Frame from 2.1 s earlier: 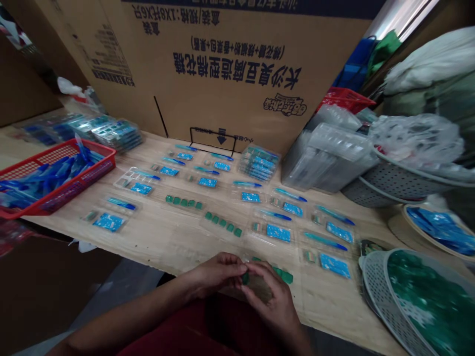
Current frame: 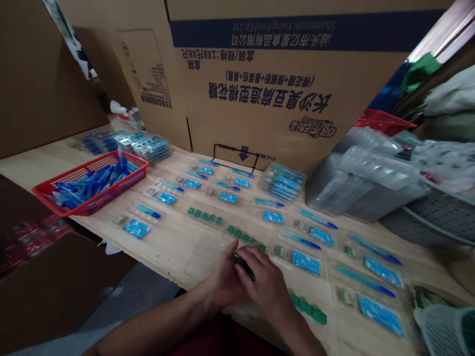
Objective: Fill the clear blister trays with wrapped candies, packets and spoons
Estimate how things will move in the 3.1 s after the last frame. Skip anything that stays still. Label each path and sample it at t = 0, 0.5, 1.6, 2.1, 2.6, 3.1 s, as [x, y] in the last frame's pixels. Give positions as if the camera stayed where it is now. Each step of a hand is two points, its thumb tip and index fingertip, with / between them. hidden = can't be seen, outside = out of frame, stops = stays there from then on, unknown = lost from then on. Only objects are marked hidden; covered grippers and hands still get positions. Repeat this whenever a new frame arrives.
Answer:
handful of green wrapped candies: [242, 264] [233, 255] [224, 249] [225, 255] [207, 259] [226, 260]
green wrapped candy: hidden hidden [237, 253] [239, 254] [231, 280] [230, 276]
left hand: [242, 239]/[257, 250] [223, 232]/[241, 239] [236, 255]/[236, 250] [239, 253]/[235, 252] [216, 244]/[215, 245] [231, 251]/[232, 247]
right hand: [243, 261]/[236, 253] [254, 246]/[249, 243] [243, 255]/[239, 253] [241, 258]/[245, 258] [235, 284]/[226, 284] [236, 268]/[231, 260]

